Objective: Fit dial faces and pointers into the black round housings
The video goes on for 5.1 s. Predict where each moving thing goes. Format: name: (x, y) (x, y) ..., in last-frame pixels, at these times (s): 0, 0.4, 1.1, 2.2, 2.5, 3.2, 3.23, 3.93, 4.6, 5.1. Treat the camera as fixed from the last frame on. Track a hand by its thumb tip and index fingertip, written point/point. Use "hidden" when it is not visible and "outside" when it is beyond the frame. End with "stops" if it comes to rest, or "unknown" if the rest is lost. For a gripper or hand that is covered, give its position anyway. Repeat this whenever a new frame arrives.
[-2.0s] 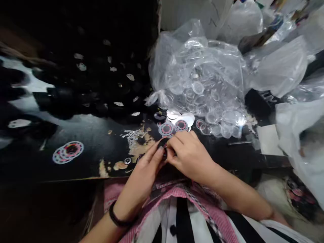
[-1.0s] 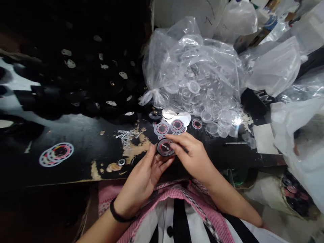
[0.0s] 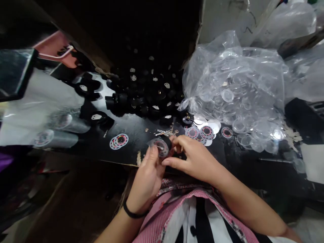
black round housing with dial: (160, 148) (172, 160) hidden hidden hidden hidden hidden hidden hidden hidden
black round housing: hidden hidden hidden (183, 159) (177, 153) (170, 146) (170, 146) (180, 143) (185, 145) (183, 149)
printed dial face: hidden hidden hidden hidden (193, 133) (183, 143) (183, 142) (197, 144) (189, 145) (184, 149)
left hand: (156, 144)/(165, 141) (165, 143)/(173, 152) (126, 152)/(129, 148) (183, 157)/(184, 153) (172, 151)/(175, 145) (161, 142)/(172, 140) (161, 142)/(172, 140) (171, 138)/(181, 137) (184, 145)/(185, 138) (186, 150)/(186, 141)
right hand: (163, 156)/(172, 148) (167, 169)/(174, 164) (159, 164)/(165, 167) (185, 153)/(186, 153) (192, 135)/(193, 126) (184, 148)/(185, 141) (185, 147)/(187, 142) (198, 138)/(197, 139) (191, 141)/(196, 142) (187, 147)/(195, 147)

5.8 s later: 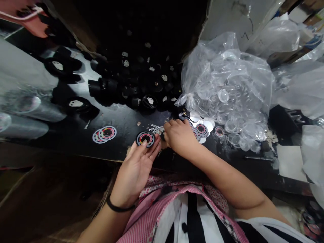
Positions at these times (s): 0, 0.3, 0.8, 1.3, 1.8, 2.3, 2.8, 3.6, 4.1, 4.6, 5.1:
black round housing: (145, 140) (148, 142) (164, 142) (177, 141) (176, 143) (177, 147) (188, 152) (194, 151) (194, 152) (193, 148) (184, 142)
printed dial face: (145, 139) (148, 142) (164, 142) (177, 142) (178, 145) (184, 148) (188, 151) (194, 150) (194, 151) (193, 148) (189, 147)
small white pointer: hidden hidden (178, 141) (179, 143) (180, 147) (180, 153) (188, 151) (194, 150) (194, 150) (192, 149) (188, 148)
thin metal rod tool: (258, 158) (258, 158) (258, 158) (258, 158) (258, 158) (257, 156) (256, 155) (215, 154) (251, 149) (252, 154) (252, 154)
left hand: (150, 139)/(150, 136) (150, 143)/(154, 139) (164, 142)/(166, 136) (179, 143)/(178, 136) (182, 147)/(178, 140) (178, 155)/(175, 142) (184, 145)/(190, 148) (191, 148)/(194, 149) (190, 147)/(194, 149) (189, 146)/(190, 142) (184, 144)/(183, 138)
right hand: (166, 130)/(166, 130) (168, 134)/(169, 135) (181, 143)/(183, 146) (183, 144)/(183, 148) (183, 146)/(185, 153) (180, 150)/(189, 160) (269, 153)/(267, 150) (222, 164)/(217, 176) (257, 149)/(255, 150) (207, 153)/(204, 151) (188, 144)/(188, 145)

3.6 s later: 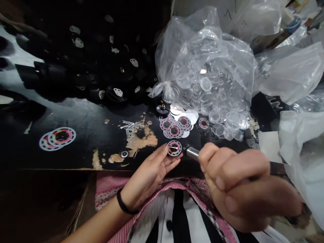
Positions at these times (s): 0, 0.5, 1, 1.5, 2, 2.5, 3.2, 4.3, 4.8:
black round housing: (174, 148) (175, 149) (170, 147) (161, 140) (164, 144) (165, 141) (166, 128) hidden hidden
printed dial face: (174, 148) (175, 149) (170, 147) (167, 145) (164, 144) (165, 141) (166, 128) hidden hidden
small white pointer: (174, 148) (175, 148) (170, 147) (167, 146) (164, 145) (165, 141) (166, 128) hidden hidden
thin metal rod tool: (193, 153) (233, 140) (234, 145) stops
clear plastic cover: hidden hidden hidden hidden hidden (216, 83) (176, 118) hidden hidden
left hand: (170, 146)/(175, 147) (169, 145)/(174, 147) (166, 145)/(169, 139) (161, 142)/(162, 135) (157, 141)/(161, 136) (157, 138)/(162, 136) (155, 125)/(165, 126) (67, 196)/(51, 171) (127, 143)/(142, 135)
right hand: (196, 166)/(192, 179) (238, 141)/(236, 142) (186, 151)/(183, 148) (166, 142)/(165, 144) (186, 87)/(183, 80) (215, 85)/(211, 78) (185, 122)/(177, 111) (183, 158)/(186, 142) (173, 157)/(179, 140)

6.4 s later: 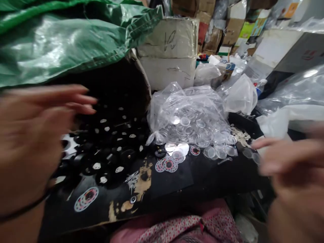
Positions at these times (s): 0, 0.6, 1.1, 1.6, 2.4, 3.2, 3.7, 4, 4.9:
black round housing: hidden hidden (152, 155) (152, 155) (149, 154) (155, 155) (143, 159) (131, 175) (148, 179)
printed dial face: hidden hidden hidden hidden hidden hidden hidden (165, 178) (169, 171)

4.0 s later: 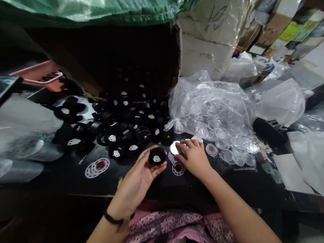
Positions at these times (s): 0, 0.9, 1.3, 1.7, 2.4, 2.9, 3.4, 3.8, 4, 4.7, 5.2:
black round housing: (157, 157) (177, 167) (167, 170) (173, 170) (131, 175) (131, 162) (130, 168) (116, 172) (117, 172) (144, 163) (163, 165)
printed dial face: (178, 168) (187, 162) (183, 167) (176, 172) (133, 177) (137, 163) (136, 169) (122, 173) (123, 174) (148, 164) (167, 169)
left hand: (151, 149)/(157, 148) (170, 160)/(173, 155) (162, 168)/(167, 161) (169, 172)/(172, 166) (138, 176)/(138, 168) (137, 162)/(140, 157) (135, 168)/(138, 163) (120, 172)/(125, 166) (121, 172)/(125, 168) (151, 165)/(151, 158) (168, 170)/(165, 161)
right hand: (177, 154)/(177, 144) (188, 161)/(187, 153) (185, 163)/(182, 158) (181, 166)/(179, 165) (154, 172)/(152, 169) (170, 162)/(165, 161) (160, 160)/(161, 160) (155, 153)/(157, 154) (147, 163)/(151, 162) (167, 167)/(169, 171) (172, 169)/(172, 176)

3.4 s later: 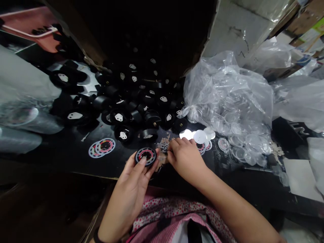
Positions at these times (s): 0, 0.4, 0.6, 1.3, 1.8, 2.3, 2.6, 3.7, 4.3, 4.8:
thin metal rod tool: (257, 170) (257, 170) (257, 170) (257, 170) (257, 170) (257, 170) (257, 170) (226, 181) (259, 168) (269, 170)
black round housing: (146, 157) (130, 158) (131, 160) (160, 153) (178, 159) (176, 163) (176, 165) (203, 171) (202, 171) (199, 166)
printed dial face: (146, 156) (130, 158) (132, 159) (160, 152) (179, 160) (177, 165) (182, 166) (201, 170) (199, 171) (197, 166)
small white pointer: hidden hidden hidden (178, 157) (181, 162) (180, 168) (185, 168) (202, 170) (201, 171) (199, 169)
left hand: (146, 154)/(148, 150) (130, 157)/(134, 151) (130, 157)/(134, 153) (165, 154)/(163, 146) (182, 162)/(178, 150) (182, 167)/(180, 157) (181, 171)/(176, 161) (200, 169)/(202, 168) (198, 168)/(200, 167) (200, 165)/(197, 157)
right hand: (170, 148)/(171, 148) (165, 140)/(166, 141) (157, 150)/(160, 150) (182, 158)/(183, 162) (186, 162)/(186, 168) (186, 166)/(190, 174) (182, 171)/(190, 178) (246, 196)/(247, 216) (275, 166)/(271, 166) (202, 168)/(201, 169)

